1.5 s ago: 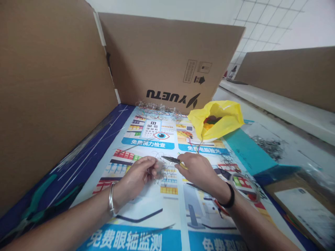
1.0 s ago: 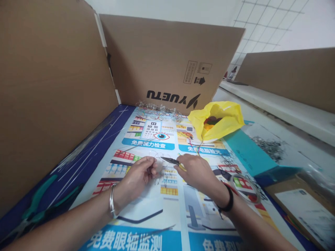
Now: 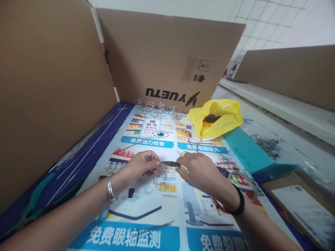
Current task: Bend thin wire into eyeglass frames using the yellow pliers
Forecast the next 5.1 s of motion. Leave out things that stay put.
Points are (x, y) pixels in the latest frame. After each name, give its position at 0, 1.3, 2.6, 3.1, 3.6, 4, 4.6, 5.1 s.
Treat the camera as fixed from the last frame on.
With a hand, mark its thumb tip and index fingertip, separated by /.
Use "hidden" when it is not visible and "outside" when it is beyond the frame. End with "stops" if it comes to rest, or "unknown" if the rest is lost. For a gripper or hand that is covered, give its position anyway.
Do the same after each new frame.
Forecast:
yellow-handled pliers: (178, 165) (172, 159) (171, 162) (171, 162) (170, 162) (174, 161) (174, 162) (174, 164)
left hand: (163, 164)/(158, 164) (158, 160)/(158, 165) (156, 162)/(155, 168) (157, 165)/(156, 171) (157, 161)/(157, 167) (155, 157)/(154, 163) (154, 158)/(155, 163) (155, 160)/(156, 164)
right hand: (178, 168)/(180, 167) (169, 162)/(170, 167) (170, 165)/(171, 169) (169, 165)/(170, 170) (168, 167)/(170, 170) (170, 167)/(169, 164) (179, 162)/(178, 162) (181, 163)/(180, 165)

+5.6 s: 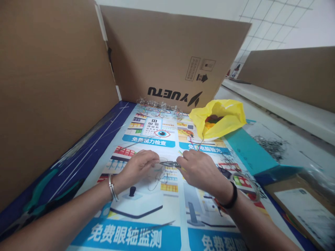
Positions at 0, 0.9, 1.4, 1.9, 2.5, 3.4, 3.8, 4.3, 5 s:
yellow-handled pliers: (177, 165) (177, 161) (176, 163) (176, 163) (176, 167) (177, 169) (174, 159) stops
left hand: (158, 161)/(160, 165) (157, 158)/(160, 160) (157, 159)/(160, 162) (157, 159)/(160, 163) (159, 163)/(161, 167) (160, 164)/(162, 169) (156, 154)/(156, 160) (157, 152)/(155, 159) (160, 160)/(155, 164)
right hand: (182, 166)/(182, 166) (184, 161)/(184, 163) (183, 163)/(183, 166) (183, 164)/(183, 166) (181, 166)/(183, 168) (179, 168)/(182, 168) (168, 165)/(171, 161) (172, 161)/(172, 164) (170, 162)/(171, 166)

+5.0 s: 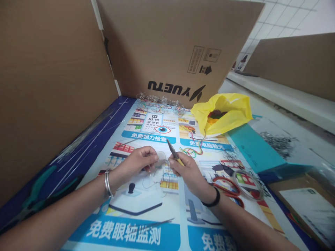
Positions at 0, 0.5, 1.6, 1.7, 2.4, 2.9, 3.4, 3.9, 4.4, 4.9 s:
yellow-handled pliers: (176, 155) (176, 155) (185, 167) (185, 167) (181, 163) (183, 158) (180, 162) (180, 158) (177, 158) (174, 159)
left hand: (160, 158)/(155, 161) (160, 159)/(159, 161) (148, 144)/(145, 147) (148, 143)/(145, 147) (148, 143)/(145, 147) (148, 143)/(145, 147) (148, 143)/(145, 147) (155, 153)/(153, 157) stops
right hand: (170, 160)/(171, 163) (169, 159)/(171, 164) (182, 171)/(189, 170) (183, 171)/(189, 169) (180, 166)/(185, 167) (182, 163)/(187, 161) (177, 165)/(183, 165) (180, 162)/(185, 161) (173, 161)/(177, 163) (172, 163)/(174, 159)

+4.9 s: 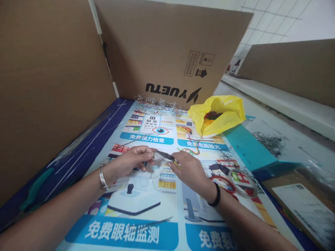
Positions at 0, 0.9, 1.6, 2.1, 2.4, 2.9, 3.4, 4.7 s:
yellow-handled pliers: (172, 159) (174, 155) (174, 154) (180, 150) (175, 156) (174, 157) (175, 157) (169, 164)
thin wire eyeglass frame: (157, 169) (156, 165) (156, 162) (156, 161) (153, 168) (153, 171) (153, 171) (150, 176)
left hand: (154, 154)/(152, 159) (150, 149)/(148, 154) (149, 146)/(146, 150) (153, 151)/(149, 158) (153, 153)/(150, 160) (152, 152)/(152, 160) (152, 152)/(152, 159) (155, 155)/(156, 164)
right hand: (170, 163)/(172, 159) (172, 159)/(177, 158) (177, 156)/(176, 154) (179, 154)/(180, 151) (174, 159)/(177, 158) (174, 160)/(178, 158) (175, 160)/(178, 158) (169, 166)/(175, 165)

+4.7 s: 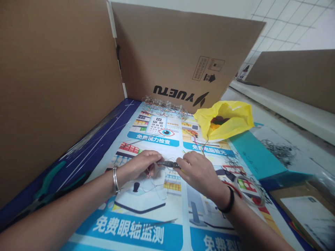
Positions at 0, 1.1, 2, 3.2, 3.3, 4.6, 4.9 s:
yellow-handled pliers: (175, 165) (176, 169) (176, 167) (178, 168) (177, 169) (181, 162) (181, 162)
thin wire eyeglass frame: (157, 176) (157, 179) (158, 177) (160, 176) (160, 176) (162, 171) (162, 171)
right hand: (176, 167)/(181, 167) (178, 170)/(181, 169) (181, 167)/(182, 168) (182, 170)/(184, 170) (182, 170)/(184, 171) (183, 164)/(186, 164) (183, 164)/(184, 163)

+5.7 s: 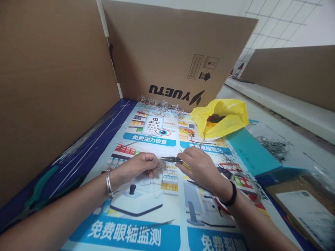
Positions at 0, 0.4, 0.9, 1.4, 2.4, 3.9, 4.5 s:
thin wire eyeglass frame: (159, 172) (159, 165) (160, 165) (160, 167) (161, 166) stops
left hand: (161, 164)/(157, 168) (159, 157)/(155, 163) (159, 159)/(156, 162) (159, 160)/(156, 164) (160, 160)/(157, 165) (159, 162)/(157, 165) (159, 158)/(155, 165)

